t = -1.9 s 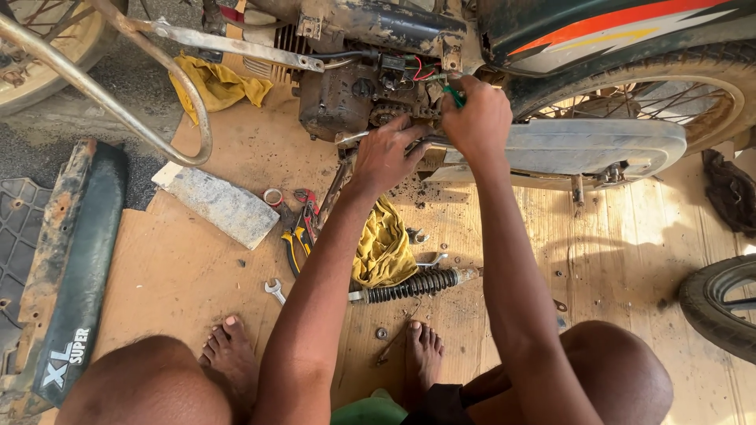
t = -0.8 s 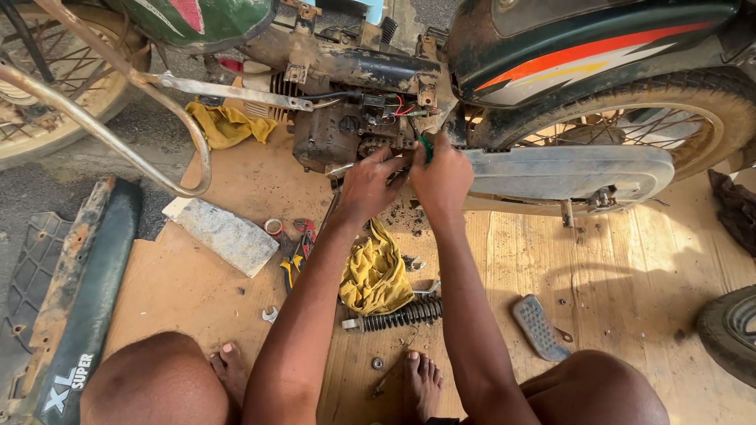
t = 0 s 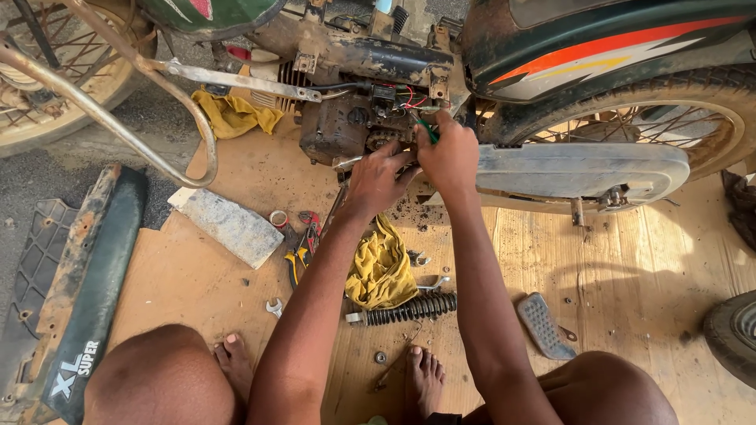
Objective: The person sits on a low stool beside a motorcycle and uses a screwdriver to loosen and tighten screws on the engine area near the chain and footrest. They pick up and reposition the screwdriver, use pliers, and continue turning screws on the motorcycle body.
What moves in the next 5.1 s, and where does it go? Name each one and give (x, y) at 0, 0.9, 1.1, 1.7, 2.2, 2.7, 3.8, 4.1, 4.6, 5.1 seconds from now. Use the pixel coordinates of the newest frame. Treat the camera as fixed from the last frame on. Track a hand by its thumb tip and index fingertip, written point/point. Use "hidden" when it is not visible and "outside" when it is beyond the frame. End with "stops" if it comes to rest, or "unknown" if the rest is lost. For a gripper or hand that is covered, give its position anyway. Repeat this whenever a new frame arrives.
green-handled screwdriver: (424, 126) (413, 140) (440, 136) (401, 149) (358, 117) (375, 127) (435, 183) (433, 184) (418, 166) (402, 232)
left hand: (414, 175)/(414, 160) (418, 173)/(416, 164) (418, 175)/(418, 155) (421, 175)/(420, 157) (418, 186)/(417, 163) (421, 186)/(417, 177) (435, 218)/(402, 209) (433, 212)/(406, 202) (406, 188)/(397, 196) (279, 230)/(295, 243)
right hand: (415, 130)/(423, 130) (416, 141)/(421, 137) (440, 139)/(451, 135) (411, 154)/(420, 143) (373, 118)/(379, 109) (398, 125)/(410, 119) (437, 196)/(452, 197) (437, 199)/(440, 197) (419, 176)/(437, 178) (396, 246)/(408, 249)

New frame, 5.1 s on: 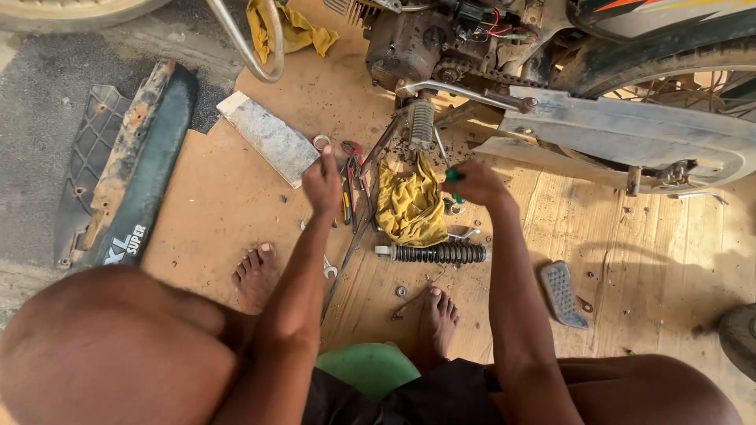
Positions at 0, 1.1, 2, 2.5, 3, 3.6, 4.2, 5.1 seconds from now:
green-handled screwdriver: (450, 171) (372, 202) (345, 236) (333, 246) (291, 240) stops
yellow and black pliers: (345, 205) (345, 205) (345, 205) (322, 182) (312, 198) (324, 148) (315, 143) (323, 134)
left hand: (327, 151)/(339, 169) (347, 189)/(330, 173) (336, 196)/(318, 179) (332, 202)/(314, 203) (329, 188)/(312, 195) (315, 165)/(309, 166) (321, 165)/(319, 163) (324, 160)/(322, 159)
right hand: (440, 186)/(450, 191) (374, 211)/(382, 205) (347, 269)/(341, 246) (330, 264)/(339, 245) (332, 198)/(318, 209) (353, 143)/(331, 159) (324, 133)/(327, 143) (338, 144)/(333, 142)

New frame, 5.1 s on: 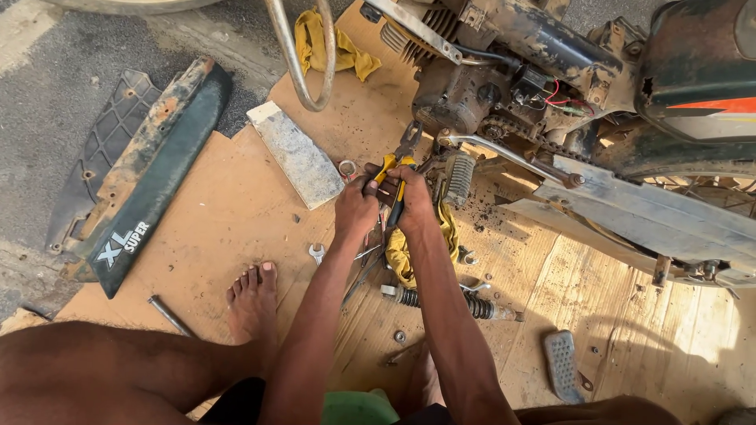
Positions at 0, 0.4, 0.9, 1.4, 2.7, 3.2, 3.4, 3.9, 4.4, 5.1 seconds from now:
yellow and black pliers: (397, 165) (399, 166) (403, 168) (404, 166) (408, 168) (406, 169) (406, 170) (416, 176) (384, 198) (346, 214)
left hand: (371, 181)/(367, 177) (374, 181)/(374, 175) (379, 183)/(379, 185) (382, 180)/(382, 183) (412, 215)/(385, 192) (414, 218)/(391, 198) (413, 217)/(396, 201) (412, 222)/(395, 185) (375, 222)/(360, 220) (336, 229)/(329, 227)
right hand: (393, 169)/(387, 166) (391, 170)/(389, 168) (397, 170)/(396, 168) (400, 169)/(400, 171) (394, 154)/(397, 162) (393, 155)/(395, 161) (393, 156)/(394, 160) (394, 181)/(394, 179) (386, 206)/(387, 210) (382, 233)/(389, 229)

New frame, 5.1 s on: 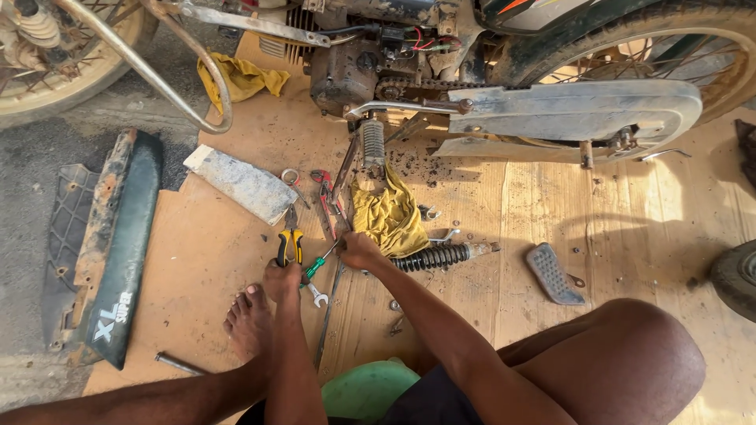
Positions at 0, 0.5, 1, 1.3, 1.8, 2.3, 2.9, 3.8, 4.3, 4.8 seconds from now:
green-handled screwdriver: (320, 262) (320, 262) (320, 262) (320, 262) (314, 265) (315, 267) (321, 265) (301, 144) (309, 118) (313, 118)
left hand: (292, 266)/(285, 266) (282, 276)/(274, 283) (292, 271)/(252, 290) (295, 273)/(245, 299) (299, 265)/(281, 267) (324, 264)/(308, 262) (330, 268)/(317, 264) (309, 142)/(305, 137) (320, 108)/(314, 113) (324, 115)/(308, 99)
right hand: (334, 254)/(341, 247) (334, 256)/(338, 245) (334, 251)/(339, 246) (336, 252)/(343, 247) (338, 249)/(348, 221) (339, 253)/(343, 240) (343, 249)/(352, 220) (342, 250)/(351, 225) (345, 252)/(353, 230) (345, 252)/(351, 235)

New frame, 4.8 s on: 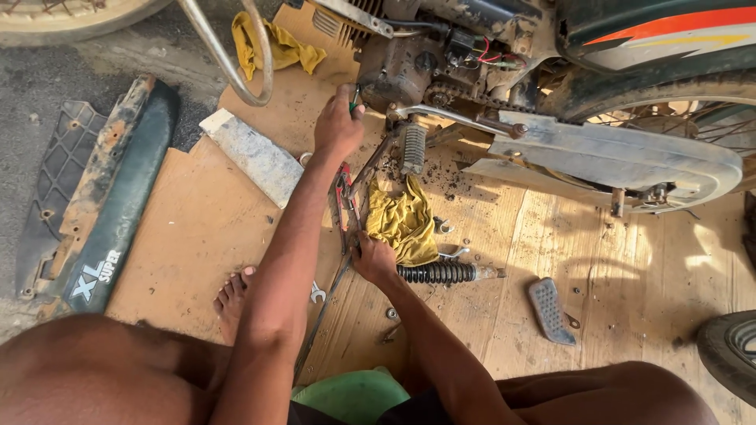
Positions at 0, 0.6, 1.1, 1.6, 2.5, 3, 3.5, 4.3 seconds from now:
green-handled screwdriver: (353, 106) (336, 148) (343, 138) (370, 116) (378, 94) (376, 90) (373, 95) (297, 247)
left hand: (361, 104)/(346, 84) (338, 151)/(341, 129) (346, 144)/(346, 119) (373, 117)/(371, 97) (384, 84)/(378, 79) (373, 75)/(372, 93) (376, 83)/(361, 94) (297, 256)/(286, 245)
right hand: (353, 247)/(361, 231) (350, 251)/(356, 238) (351, 252)/(356, 237) (352, 253)/(356, 237) (351, 251)/(351, 234) (350, 253)/(350, 237) (351, 251)/(351, 239) (341, 259)/(340, 248)

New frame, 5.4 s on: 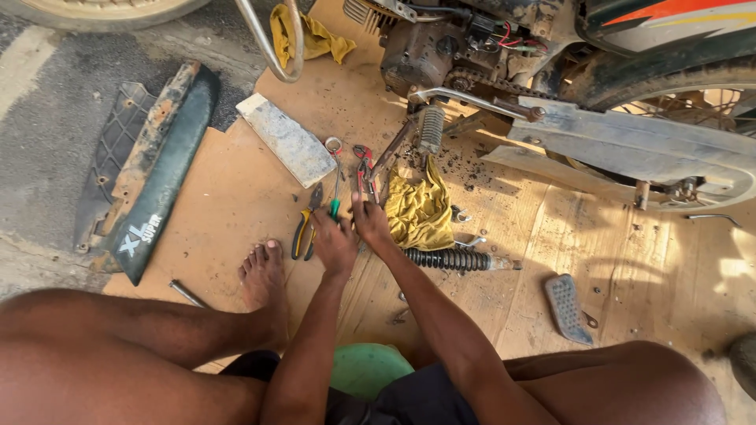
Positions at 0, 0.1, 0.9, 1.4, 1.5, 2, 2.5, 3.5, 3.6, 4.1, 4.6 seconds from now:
green-handled screwdriver: (334, 202) (335, 174) outside outside outside outside outside outside outside outside (321, 10)
left hand: (344, 216)/(329, 208) (340, 187)/(328, 180) (319, 42)/outside (316, 40)/(311, 7) (319, 41)/(315, 7) (321, 22)/outside (320, 22)/(313, 5) (307, 0)/(307, 19) (309, 2)/(311, 24) (320, 12)/(310, 49) outside/(314, 37)
right hand: (352, 196)/(353, 214) (352, 168)/(340, 188) outside outside outside outside outside outside outside outside outside

